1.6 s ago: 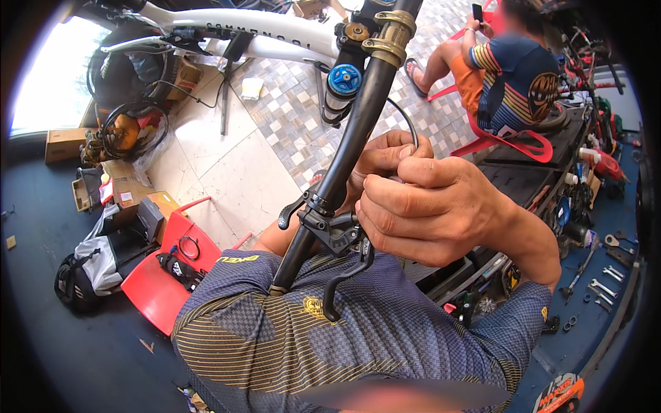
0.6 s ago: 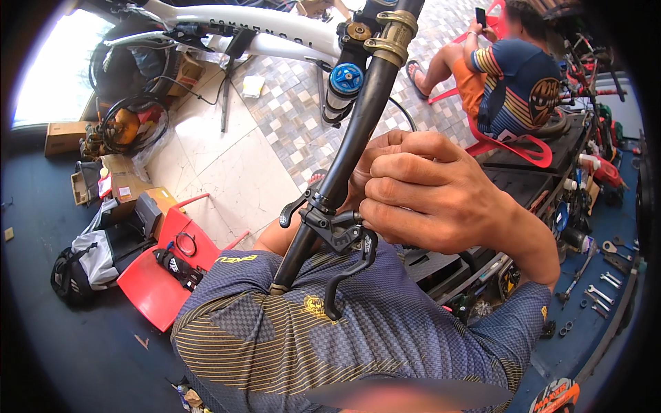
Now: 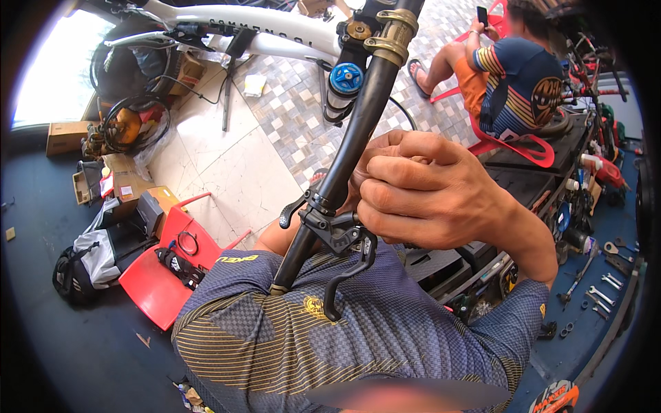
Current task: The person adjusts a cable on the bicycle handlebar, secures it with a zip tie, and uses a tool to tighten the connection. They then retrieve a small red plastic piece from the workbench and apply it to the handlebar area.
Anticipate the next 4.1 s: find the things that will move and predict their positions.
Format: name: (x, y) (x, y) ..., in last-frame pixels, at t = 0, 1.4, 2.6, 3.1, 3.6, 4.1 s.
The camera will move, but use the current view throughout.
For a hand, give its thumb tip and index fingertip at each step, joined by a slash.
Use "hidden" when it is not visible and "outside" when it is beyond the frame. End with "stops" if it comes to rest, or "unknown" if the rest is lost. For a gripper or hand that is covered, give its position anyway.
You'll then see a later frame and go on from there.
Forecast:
black bicycle handlebar with brake lever: (357, 132) (357, 132) (344, 133) (343, 124) (347, 122) (347, 132)
black brake hose: (411, 124) (411, 123) (416, 134) (420, 132) (422, 132) (428, 127)
left hand: (407, 149)/(430, 154) (409, 144)/(434, 146) (300, 190)/(299, 176) (355, 230)/(355, 195) (355, 244)/(353, 195) (378, 224)/(367, 189)
right hand: (377, 209)/(381, 206) (370, 219)/(371, 206) (382, 219)/(385, 209) (390, 215)/(391, 200) (387, 214)/(390, 200) (397, 205)/(401, 194)

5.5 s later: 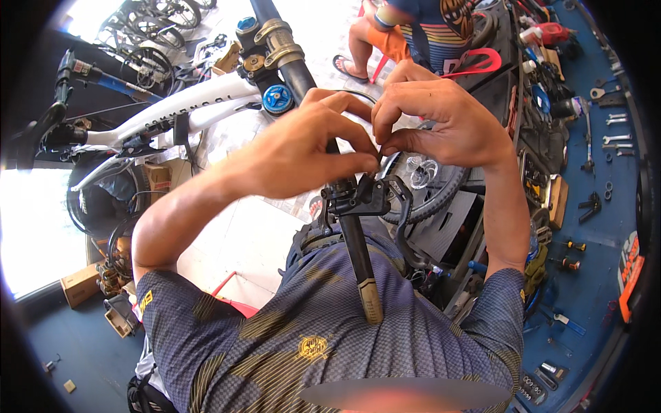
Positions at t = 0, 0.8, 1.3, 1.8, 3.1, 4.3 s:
black bicycle handlebar with brake lever: (313, 108) (319, 128) (308, 125) (292, 124) (290, 148) (296, 165)
black brake hose: (372, 101) (385, 139) (376, 177) (362, 192) (350, 204) (360, 208)
left hand: (366, 169)/(365, 155) (376, 121)/(383, 118) (373, 156)/(380, 161) (360, 173)/(370, 178) (348, 176)/(358, 185) (354, 177)/(371, 190)
right hand: (388, 152)/(386, 138) (374, 327)/(405, 290) (351, 328)/(362, 303) (314, 234)/(318, 233) (335, 237)/(343, 233) (342, 237)/(353, 241)

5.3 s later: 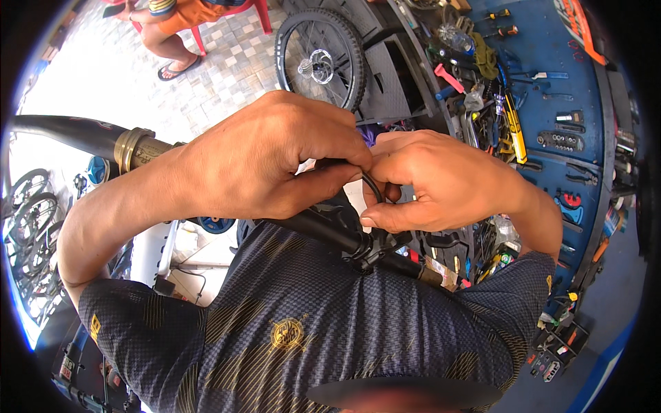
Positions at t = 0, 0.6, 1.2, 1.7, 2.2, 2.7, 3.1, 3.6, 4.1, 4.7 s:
black bicycle handlebar with brake lever: (287, 220) (286, 218) (290, 221) (290, 221) (293, 214) (294, 213) (334, 211) (252, 208) (291, 201) (298, 250)
black brake hose: (372, 185) (372, 183) (374, 184) (373, 186) (372, 182) (341, 189) (291, 156) (256, 170) (286, 167) (296, 204)
left hand: (340, 174)/(369, 169) (339, 173)/(369, 167) (343, 176)/(372, 170) (340, 174)/(368, 169) (337, 171)/(365, 164) (316, 163)/(341, 163) (276, 138)/(291, 137) (252, 152)/(249, 149) (253, 157)/(264, 153) (291, 188)/(297, 180)
right hand: (378, 218)/(386, 204) (382, 213)/(390, 196) (384, 221)/(391, 204) (390, 220)/(391, 206) (410, 226)/(411, 183) (409, 275)/(397, 252) (416, 277)/(400, 253) (477, 178)/(472, 170) (473, 243)/(475, 248) (470, 238)/(470, 242)

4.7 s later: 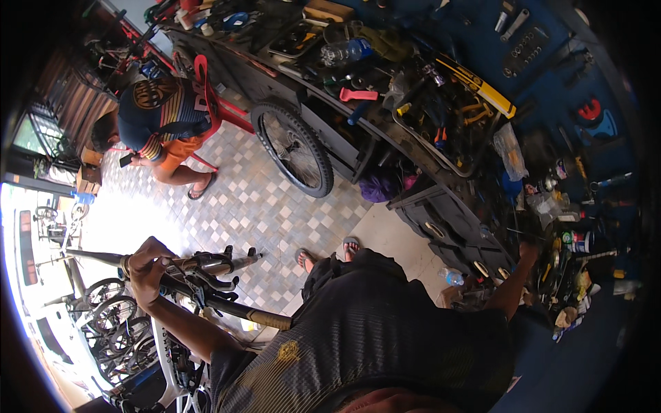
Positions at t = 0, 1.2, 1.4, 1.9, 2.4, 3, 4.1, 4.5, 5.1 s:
black bicycle handlebar with brake lever: (181, 286) (169, 271) (170, 278) (173, 276) (176, 278) (181, 281) stops
black brake hose: (174, 262) hidden hidden hidden hidden hidden (192, 256) (189, 253) (189, 251)
left hand: (169, 255)/(170, 251) (153, 245)/(156, 239) (153, 255)/(156, 249) (157, 255)/(161, 246) (162, 251)/(165, 248) (165, 260)/(169, 253) (186, 253)/(188, 247) stops
right hand: (522, 248)/(526, 252) (526, 222)/(527, 222) (523, 219)/(525, 221) (524, 220)/(529, 223) (540, 225)/(538, 231) (517, 144)/(516, 135) (215, 254)/(216, 257) (210, 256)/(209, 258) (203, 264)/(210, 266)

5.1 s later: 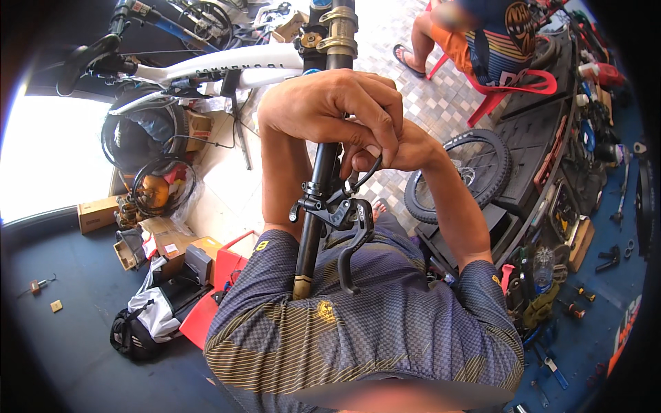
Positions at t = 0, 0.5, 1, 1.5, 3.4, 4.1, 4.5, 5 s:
black bicycle handlebar with brake lever: (327, 150) (328, 149) (327, 152) (327, 152) (339, 141) (340, 137) stops
black brake hose: (377, 163) (380, 162) (380, 165) (376, 168) (400, 118) (398, 111) stops
left hand: (375, 152)/(384, 157) (377, 152)/(386, 156) (381, 152)/(387, 162) (374, 159)/(382, 162) (403, 165)/(367, 170) (404, 159)/(372, 159) (392, 161)/(368, 160) (396, 159)/(367, 160)
right hand: (352, 163)/(346, 165) (361, 177)/(349, 178) (381, 172)/(367, 182) (364, 172)/(362, 177) (379, 175)/(369, 179) (385, 161)/(367, 168) (379, 178)/(363, 182) (384, 181)/(362, 185)

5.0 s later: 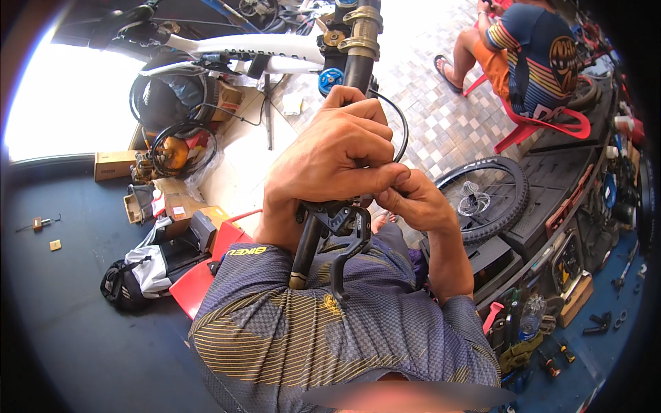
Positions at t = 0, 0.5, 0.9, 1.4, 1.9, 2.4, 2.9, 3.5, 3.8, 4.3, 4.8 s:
small silver wrench: hidden hidden hidden hidden (380, 208) (375, 207) (390, 190) (403, 174) (410, 165) (422, 150) (428, 165)
left hand: (393, 176)/(363, 171) (392, 175)/(364, 170) (392, 175)/(364, 172) (399, 178)/(364, 170) (400, 177)/(365, 172) (401, 178)/(363, 172) (395, 174)/(362, 169) (397, 176)/(362, 168) (398, 174)/(364, 169) (399, 184)/(365, 171) (397, 72)/(396, 63)
right hand: (379, 194)/(358, 194) (379, 195)/(359, 196) (376, 194)/(360, 196) (370, 182)/(367, 166) (396, 219)/(387, 193) (400, 221)/(384, 191) (359, 194)/(362, 184) (361, 190)/(356, 184) (360, 191)/(355, 178) (401, 127)/(392, 139) (384, 159)/(382, 163)

